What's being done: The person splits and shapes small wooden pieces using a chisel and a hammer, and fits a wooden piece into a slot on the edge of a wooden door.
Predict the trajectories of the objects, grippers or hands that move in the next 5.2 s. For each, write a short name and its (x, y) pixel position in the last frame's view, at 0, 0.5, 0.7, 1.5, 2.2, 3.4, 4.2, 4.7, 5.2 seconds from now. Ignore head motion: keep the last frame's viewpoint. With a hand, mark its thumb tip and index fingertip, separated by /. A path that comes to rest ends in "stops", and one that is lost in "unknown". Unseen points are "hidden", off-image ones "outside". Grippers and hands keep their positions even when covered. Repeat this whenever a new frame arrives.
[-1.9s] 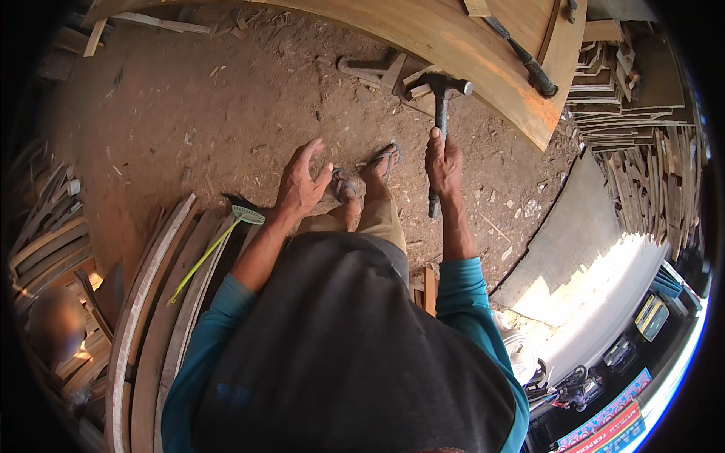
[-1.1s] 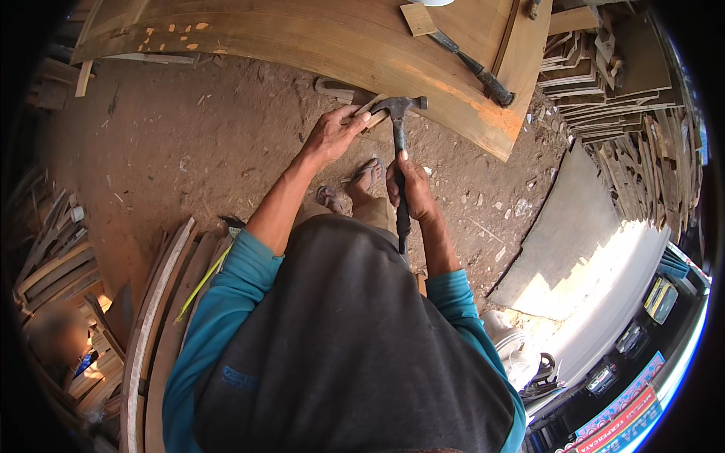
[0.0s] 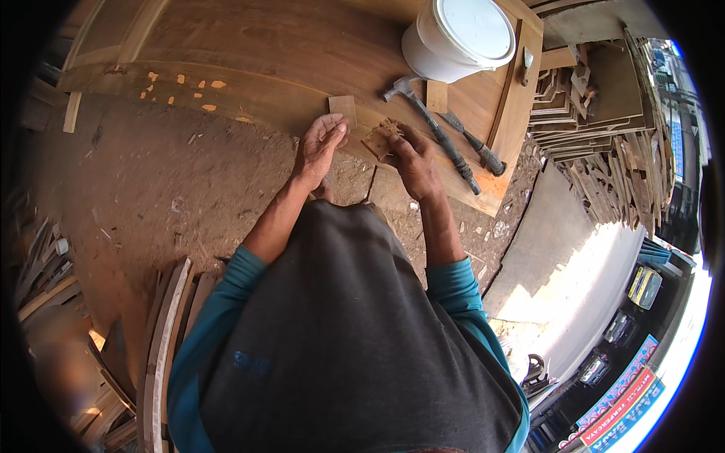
rough split wooden block: (383, 139) (375, 136) (378, 139) (393, 162) (385, 185) (366, 177) (372, 178) (374, 181) (378, 172)
left hand: (344, 126)/(342, 117) (367, 152)/(361, 127) (364, 152)/(360, 128) (385, 181)/(381, 149) (378, 183)/(367, 159) (357, 185)/(354, 161) (355, 193)/(360, 158) (361, 188)/(357, 154) (369, 179)/(362, 153)
right hand: (393, 135)/(391, 124) (389, 135)/(387, 123) (390, 143)/(391, 131) (403, 168)/(396, 150) (389, 178)/(371, 180) (389, 170)/(362, 191) (379, 191)/(389, 167) (391, 179)/(378, 179) (400, 169)/(374, 183)

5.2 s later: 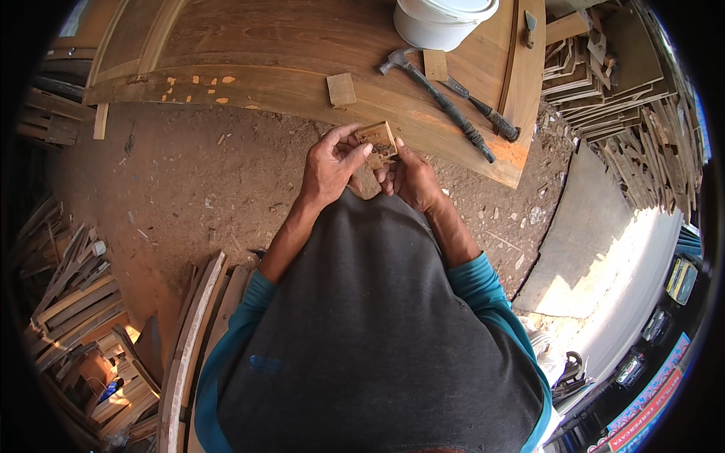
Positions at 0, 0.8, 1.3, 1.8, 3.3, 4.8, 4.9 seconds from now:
rough split wooden block: (377, 142) (392, 144) (398, 152) (412, 162) (383, 152) (377, 156) (378, 157)
left hand: (368, 148)/(361, 125) (381, 153)/(378, 130) (386, 168)/(387, 143) (401, 178)/(404, 149) (359, 151)/(355, 129) (360, 152)/(355, 127) (364, 158)/(362, 135)
right hand: (401, 138)/(378, 155) (404, 139)/(382, 149) (406, 138)/(382, 147) (408, 140)/(384, 149) (391, 152)/(372, 166) (391, 171)/(383, 167) (393, 174)/(386, 170)

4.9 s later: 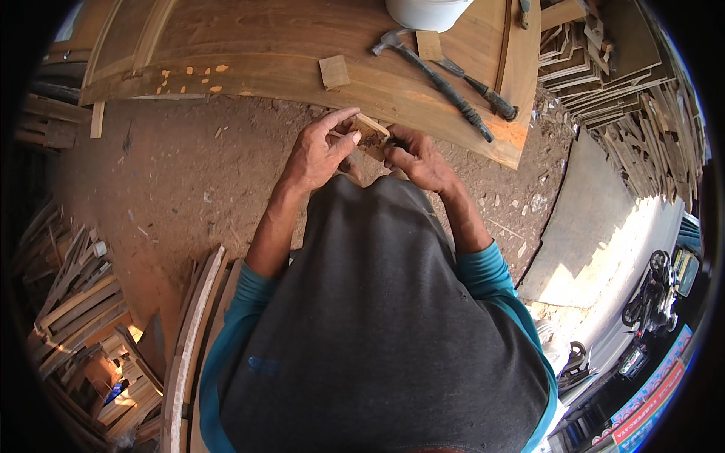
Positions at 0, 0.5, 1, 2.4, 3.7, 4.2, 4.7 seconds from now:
black-handled chisel: (479, 87) (479, 87) (479, 87) (479, 141) (474, 168) (460, 134) (463, 139)
rough split wooden block: (370, 133) (373, 132) (375, 148) (386, 147) stops
flat square wood piece: (334, 71) (334, 71) (334, 71) (334, 71) (325, 59) (313, 68) (314, 66)
left hand: (357, 137)/(356, 115) (358, 142)/(356, 132) (362, 155)/(366, 143) (370, 157)/(368, 138) (324, 70)/(318, 56) (315, 76)/(298, 64) (362, 155)/(353, 132)
right hand: (388, 153)/(382, 150) (401, 133)/(406, 113) (434, 89)/(440, 71) (490, 141)/(473, 116) (459, 170)/(467, 154) (448, 140)/(460, 123) (451, 143)/(460, 126)

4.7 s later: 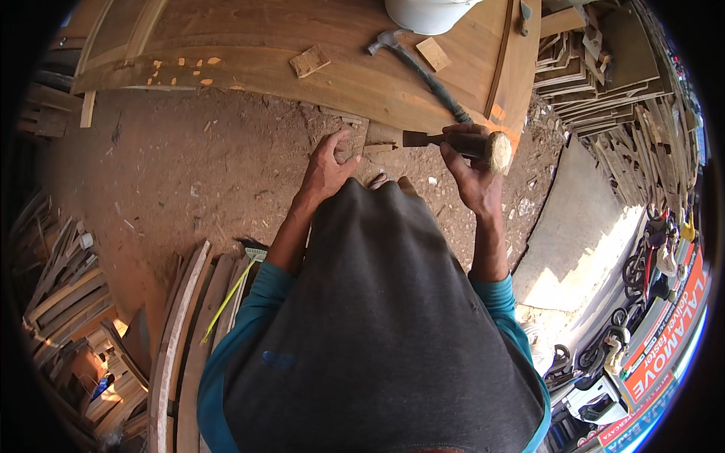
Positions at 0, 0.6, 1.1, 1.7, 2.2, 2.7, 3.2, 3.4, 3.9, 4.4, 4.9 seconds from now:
claw hammer: (428, 78) (428, 78) (428, 78) (428, 78) (428, 78) (428, 78) (424, 73) (422, 81) (515, 133) (580, 206) (510, 135)
black-handled chisel: (457, 144) (421, 150) (412, 147) (407, 151) (398, 149) (365, 145) (348, 141) (349, 144) (368, 136) (376, 139) (381, 128)
rough split wooden block: (381, 147) (373, 149) (367, 149) (365, 148) (385, 148) stops
left hand: (352, 155)/(344, 131) (366, 156)/(365, 136) (364, 152)/(364, 139) (367, 149)/(366, 138) (370, 152)/(364, 134) (376, 155)/(377, 141) (372, 150)/(371, 141) (372, 152)/(370, 143) (378, 148)/(375, 136) (381, 151)/(382, 136) (389, 146)/(389, 132)
right hand: (444, 147)/(453, 130) (407, 160)/(413, 140) (400, 157)/(406, 140) (395, 161)/(399, 144) (386, 168)/(391, 145) (413, 131)/(414, 99) (430, 88)/(440, 82) (435, 105)/(444, 100) (484, 191)/(493, 164) (510, 192)/(536, 168) (491, 174)/(503, 160)

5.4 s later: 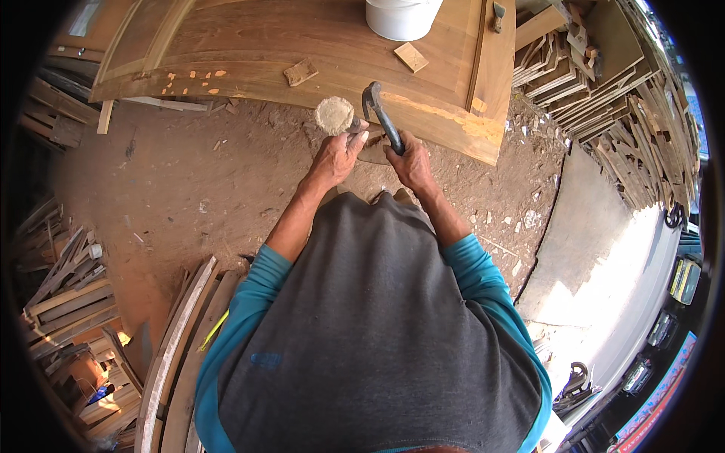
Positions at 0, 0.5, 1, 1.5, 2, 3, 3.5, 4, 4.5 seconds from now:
claw hammer: (389, 128) (382, 128) (394, 105) (386, 108) (389, 106) (418, 90) (406, 102) (417, 90) (403, 87)
black-handled chisel: (343, 121) (319, 130) (313, 102) (315, 100) (322, 101) (341, 117) (349, 112) (353, 105) (351, 95)
rough split wooden block: (375, 139) (364, 134) (374, 113) (371, 113) (372, 115) (377, 102) stops
left hand: (363, 136)/(363, 128) (346, 128)/(350, 126) (345, 103)/(351, 101) (345, 101)/(349, 96) (352, 104)/(358, 99) (363, 114)/(368, 105) (367, 111)/(371, 103) (368, 110)/(369, 102) (368, 106)/(366, 99)
right hand: (387, 148)/(393, 141) (382, 147)/(387, 139) (384, 125)/(390, 123) (386, 125)/(392, 118) (386, 122)/(392, 111) (413, 111)/(423, 102) (428, 136)/(436, 100) (428, 131)/(444, 108) (413, 124)/(431, 109)

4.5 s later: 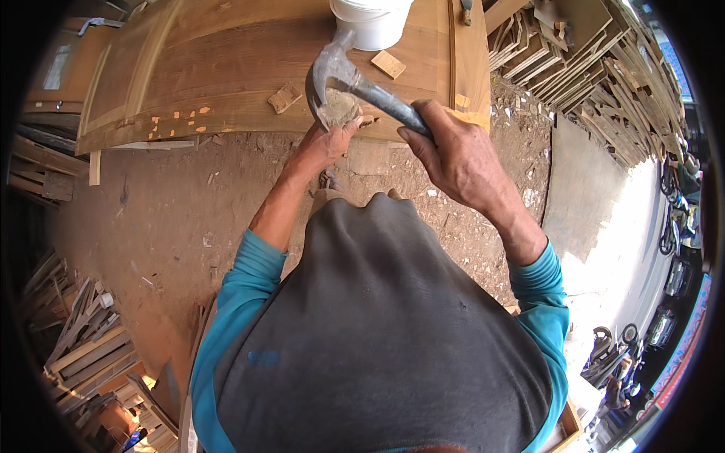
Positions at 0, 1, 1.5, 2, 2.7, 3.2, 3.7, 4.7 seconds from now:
claw hammer: (392, 105) (401, 101) (411, 82) (418, 66) (406, 104) (404, 116) stops
black-handled chisel: (339, 113) (339, 106) (335, 109) (344, 107) (306, 83) (261, 99) (235, 114) (264, 107)
rough split wooden block: (368, 121) (368, 121) (368, 121) (368, 121) (368, 121) (368, 121) (335, 105) (369, 110)
left hand: (357, 123)/(353, 115) (357, 116)/(356, 111) (356, 116)/(356, 108) (357, 116)/(356, 109) (336, 93)/(340, 96) (286, 91)/(299, 92) (255, 104)/(270, 101) (294, 101)/(305, 96)
right hand: (407, 140)/(421, 121) (411, 127)/(431, 122) (424, 112)/(444, 103) (426, 103)/(444, 97) (409, 116)/(420, 115) (362, 139)/(358, 107) (344, 130)/(351, 110) (374, 125)/(365, 118)

